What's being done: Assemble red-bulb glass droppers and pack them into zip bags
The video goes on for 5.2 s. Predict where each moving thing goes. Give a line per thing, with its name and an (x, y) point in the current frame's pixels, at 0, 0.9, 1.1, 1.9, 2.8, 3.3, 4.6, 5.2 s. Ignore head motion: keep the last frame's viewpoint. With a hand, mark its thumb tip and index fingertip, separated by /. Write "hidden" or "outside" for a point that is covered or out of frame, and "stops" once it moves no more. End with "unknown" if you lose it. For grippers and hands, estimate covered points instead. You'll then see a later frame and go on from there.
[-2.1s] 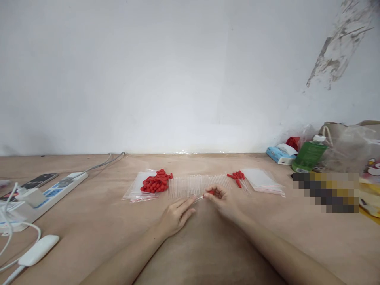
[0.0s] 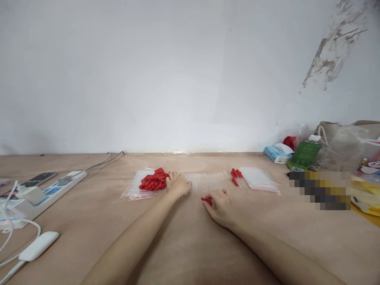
red rubber bulb: (206, 199) (210, 198) (209, 199) (204, 204) (201, 204) (200, 203) (229, 175) (226, 174)
clear glass tube: (180, 184) (188, 197) (189, 199) (194, 204) (192, 205) (193, 203) (233, 184) (231, 184)
red rubber bulb: (235, 182) (235, 182) (235, 182) (235, 182) (235, 182) (235, 182) hidden (219, 183)
left hand: (190, 181)/(183, 181) (183, 197)/(185, 198) (184, 203)/(190, 199) (185, 205)/(193, 202) (186, 206)/(194, 204) (188, 206)/(195, 202) (185, 202)/(186, 200) (191, 183)/(186, 183)
right hand: (207, 199)/(207, 200) (209, 199)/(204, 198) (208, 202)/(203, 200) (204, 206)/(201, 206) (201, 204)/(201, 206) (199, 204)/(196, 204) (234, 179)/(235, 181) (219, 183)/(217, 181)

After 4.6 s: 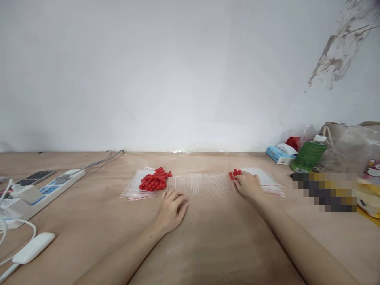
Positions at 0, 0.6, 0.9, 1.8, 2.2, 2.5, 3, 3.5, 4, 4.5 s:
red rubber bulb: hidden (221, 184) (211, 199) (211, 198) (210, 199) (209, 202) (209, 204) (208, 204) (208, 197) (235, 167)
clear glass tube: hidden hidden (186, 185) (192, 190) (196, 200) (196, 200) (197, 203) (196, 203) (198, 200) (236, 183)
left hand: (186, 203)/(187, 202) (192, 183)/(187, 184) (195, 181)/(187, 183) (190, 189)/(189, 191) (185, 200)/(193, 199) (186, 201)/(193, 199) (187, 203)/(196, 201) (188, 204)/(196, 202) (190, 205)/(198, 200) (192, 205)/(196, 195)
right hand: (236, 180)/(237, 182) (221, 184)/(219, 182) (213, 200)/(214, 203) (213, 199)/(207, 197) (211, 202)/(206, 195) (209, 204)/(203, 201) (207, 205)/(203, 206) (205, 207)/(203, 207) (204, 201)/(201, 197) (232, 169)/(233, 166)

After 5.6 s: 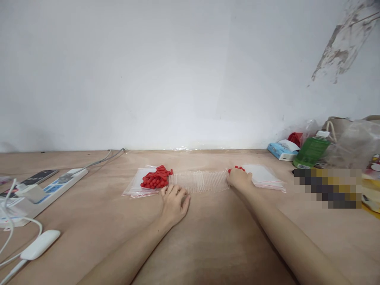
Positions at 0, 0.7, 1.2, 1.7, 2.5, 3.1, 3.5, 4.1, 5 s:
red rubber bulb: hidden (155, 177) (152, 172) (187, 204) (189, 195) (188, 197) (188, 202) (190, 207) (236, 168)
clear glass tube: (227, 181) (206, 192) (208, 191) (206, 194) (203, 197) (202, 200) (201, 203) (200, 207) (242, 177)
left hand: (188, 196)/(188, 196) (159, 176)/(160, 177) (157, 171)/(158, 173) (186, 207)/(195, 203) (192, 197)/(189, 193) (194, 200)/(195, 199) (192, 203)/(195, 203) (193, 209)/(196, 209) (190, 206)/(194, 204)
right hand: (231, 176)/(231, 177) (216, 193)/(210, 191) (218, 190)/(218, 198) (215, 194)/(211, 195) (212, 201)/(209, 201) (210, 206)/(208, 208) (211, 205)/(205, 207) (208, 206)/(207, 212) (240, 174)/(243, 182)

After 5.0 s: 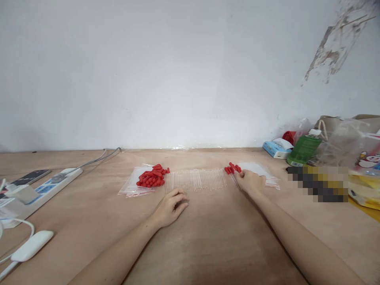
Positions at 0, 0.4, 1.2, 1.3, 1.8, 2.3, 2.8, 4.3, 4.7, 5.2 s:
red rubber bulb: (168, 170) (168, 170) (168, 170) (168, 170) (169, 164) (170, 159) (182, 199) (189, 209) (224, 163) (230, 166)
clear glass tube: hidden hidden (220, 181) (217, 186) (208, 188) (207, 189) (197, 198) (198, 209) (230, 172) (234, 175)
left hand: (186, 203)/(190, 202) (186, 203)/(190, 204) (173, 181)/(172, 182) (168, 173)/(167, 171) (171, 167)/(167, 163) (174, 162)/(172, 164) (184, 201)/(187, 198) (190, 210)/(194, 210) (184, 206)/(188, 197) (185, 206)/(188, 203)
right hand: (235, 172)/(239, 179) (232, 173)/(237, 179) (222, 179)/(223, 182) (218, 187)/(219, 189) (215, 195)/(211, 185) (216, 195)/(212, 196) (210, 201)/(202, 199) (204, 209)/(205, 215) (230, 174)/(232, 181) (233, 174)/(236, 177)

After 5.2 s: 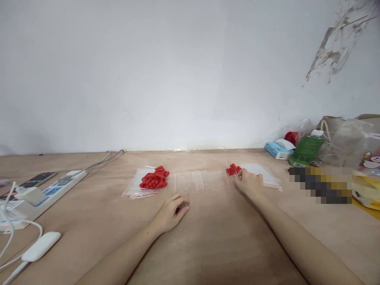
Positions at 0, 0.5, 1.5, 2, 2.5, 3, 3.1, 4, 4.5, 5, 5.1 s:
red rubber bulb: hidden hidden (163, 173) (161, 168) (179, 202) (187, 204) (187, 204) (189, 217) (191, 213) (229, 166) (229, 167)
clear glass tube: hidden (224, 181) (213, 184) (213, 185) (202, 201) (199, 205) (199, 204) (201, 216) (199, 215) (234, 174) (233, 175)
left hand: (187, 207)/(190, 205) (187, 207)/(190, 206) (166, 175)/(167, 178) (162, 169)/(163, 171) (183, 206)/(179, 202) (188, 206)/(191, 204) (188, 206)/(191, 205) (194, 219)/(195, 221) (192, 216)/(196, 211) (186, 209)/(189, 207) (185, 209)/(188, 207)
right hand: (235, 175)/(238, 178) (229, 179)/(232, 183) (223, 190)/(217, 188) (223, 190)/(218, 189) (211, 203)/(207, 205) (208, 207)/(204, 210) (209, 206)/(205, 209) (209, 215)/(208, 221) (205, 218)/(208, 227) (234, 172)/(236, 179) (233, 173)/(236, 179)

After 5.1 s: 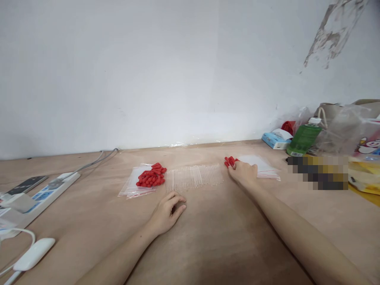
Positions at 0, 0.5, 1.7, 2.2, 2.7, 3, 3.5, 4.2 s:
red rubber bulb: hidden hidden (153, 162) (183, 198) (188, 201) (189, 205) (191, 214) (214, 172)
clear glass tube: hidden (222, 174) (224, 177) (209, 192) (200, 200) (200, 204) (202, 213) (223, 180)
left hand: (184, 206)/(187, 203) (184, 205)/(187, 202) (157, 163)/(158, 163) (188, 203)/(181, 199) (193, 205)/(193, 201) (193, 207)/(195, 207) (195, 215)/(198, 215) (187, 208)/(189, 200)
right hand: (231, 166)/(235, 172) (223, 170)/(227, 172) (226, 181)/(229, 186) (216, 196)/(210, 195) (208, 203)/(202, 202) (208, 205)/(201, 206) (208, 212)/(208, 219) (223, 181)/(225, 189)

